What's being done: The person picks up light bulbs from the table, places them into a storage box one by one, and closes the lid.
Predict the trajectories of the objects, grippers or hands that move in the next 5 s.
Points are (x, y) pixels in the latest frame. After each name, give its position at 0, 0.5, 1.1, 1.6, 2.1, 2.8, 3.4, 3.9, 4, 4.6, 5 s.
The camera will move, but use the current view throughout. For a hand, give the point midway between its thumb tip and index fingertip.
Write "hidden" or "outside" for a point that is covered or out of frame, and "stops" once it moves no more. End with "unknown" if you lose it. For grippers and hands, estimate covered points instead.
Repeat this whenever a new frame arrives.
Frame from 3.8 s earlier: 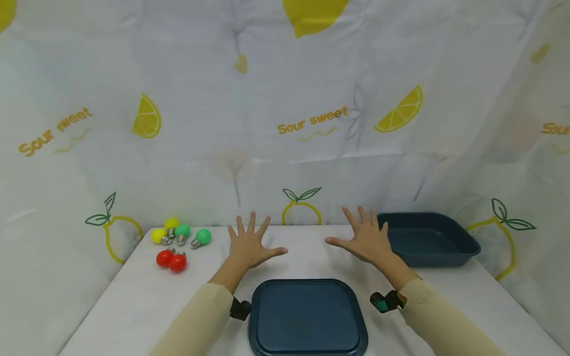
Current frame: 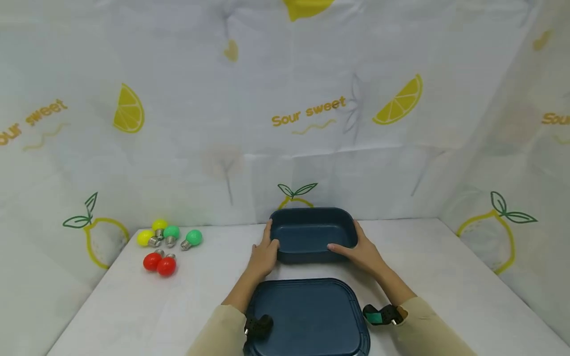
dark blue storage box: (313, 234) (298, 234) stops
green light bulb: (192, 238) (192, 238) (192, 238) (192, 238) (192, 238) (205, 239) (215, 229) (224, 218) (225, 216) (246, 212) (257, 207)
left hand: (280, 230) (263, 231) (262, 232) (252, 225) (213, 223) (213, 234) (225, 227) (236, 216) (237, 213) (256, 211) (268, 206)
right hand: (351, 233) (337, 233) stops

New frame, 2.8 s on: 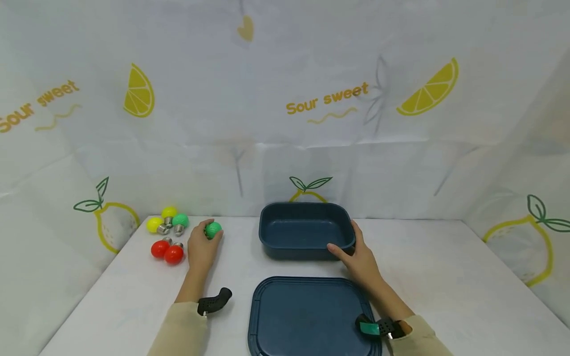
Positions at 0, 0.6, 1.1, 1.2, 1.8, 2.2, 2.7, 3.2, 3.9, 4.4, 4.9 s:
dark blue box lid: (313, 315) (313, 315) (313, 315) (313, 315) (313, 315) (313, 315) (313, 315) (313, 317) (311, 309) (311, 299) (312, 298)
green light bulb: (213, 230) (222, 222) (232, 210) (233, 208) (255, 205) (266, 201) (273, 216) (272, 217) (274, 218) stops
left hand: (221, 226) (233, 220) (245, 208) (246, 206) (265, 204) (278, 200) (284, 213) (283, 216) stops
right hand: (348, 232) (350, 233) (350, 233) (350, 233) (349, 233) (349, 233) (349, 233) (348, 251) (345, 247) (343, 244) (342, 243)

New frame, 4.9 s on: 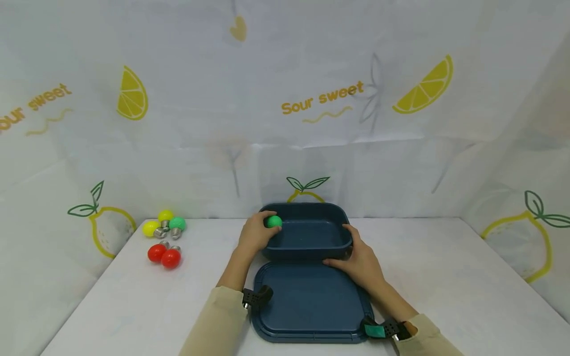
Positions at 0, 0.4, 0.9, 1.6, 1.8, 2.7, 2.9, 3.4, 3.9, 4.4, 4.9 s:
green light bulb: (273, 222) (273, 223) (274, 224) (288, 226) stops
red light bulb: (170, 258) (170, 258) (170, 258) (170, 258) (170, 258) (170, 258) (170, 258) (170, 258) (176, 259) (184, 259) (191, 260)
left hand: (284, 220) (285, 220) (285, 222) (271, 208) (265, 206) (197, 235) (195, 236) (190, 244) (192, 253) (203, 253) (209, 252)
right hand: (340, 243) (349, 232) stops

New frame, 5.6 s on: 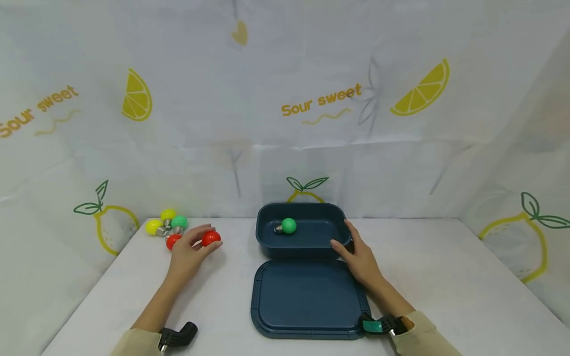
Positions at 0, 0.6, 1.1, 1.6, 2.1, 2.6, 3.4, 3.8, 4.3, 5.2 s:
red light bulb: (210, 238) (272, 216) (276, 226) (280, 226) (281, 229) (281, 228) (280, 229) (280, 230) (279, 230) (285, 239)
left hand: (222, 236) (284, 214) (291, 226) (294, 228) (293, 229) (292, 229) (290, 230) (292, 231) (292, 231) (265, 216)

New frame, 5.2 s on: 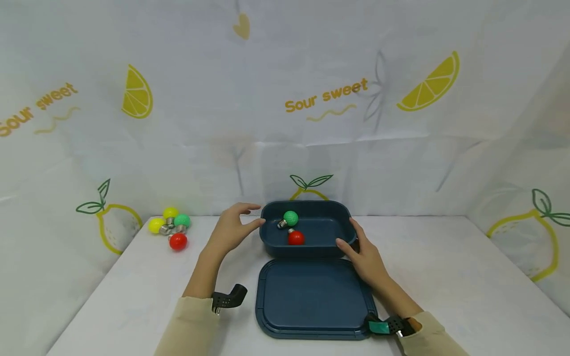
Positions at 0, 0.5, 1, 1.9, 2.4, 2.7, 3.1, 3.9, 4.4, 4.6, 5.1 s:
red light bulb: (178, 241) (178, 241) (181, 238) (186, 232) (194, 220) (207, 215) (225, 208) (257, 207) (285, 204) (289, 204) (293, 217)
left hand: (268, 215) (226, 215) (195, 220) (200, 229) (210, 215) (221, 210) (236, 206) (271, 207) (297, 205) (303, 205) (307, 219)

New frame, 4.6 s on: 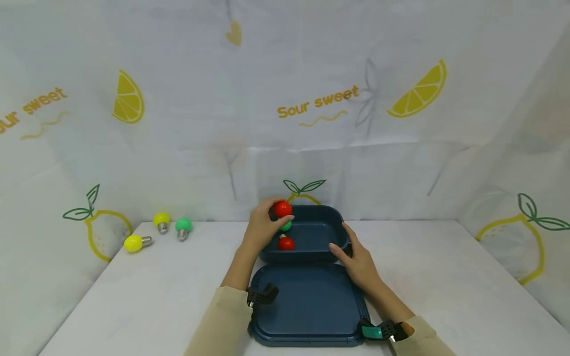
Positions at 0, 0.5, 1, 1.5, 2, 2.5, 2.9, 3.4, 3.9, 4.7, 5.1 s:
red light bulb: (282, 209) (286, 222) (286, 222) (287, 226) (286, 226) (287, 227) (288, 229) (288, 230) (292, 241) stops
left hand: (296, 210) (300, 223) (298, 223) (298, 228) (298, 228) (299, 229) (299, 230) (300, 230) (299, 223) (246, 200) (211, 208)

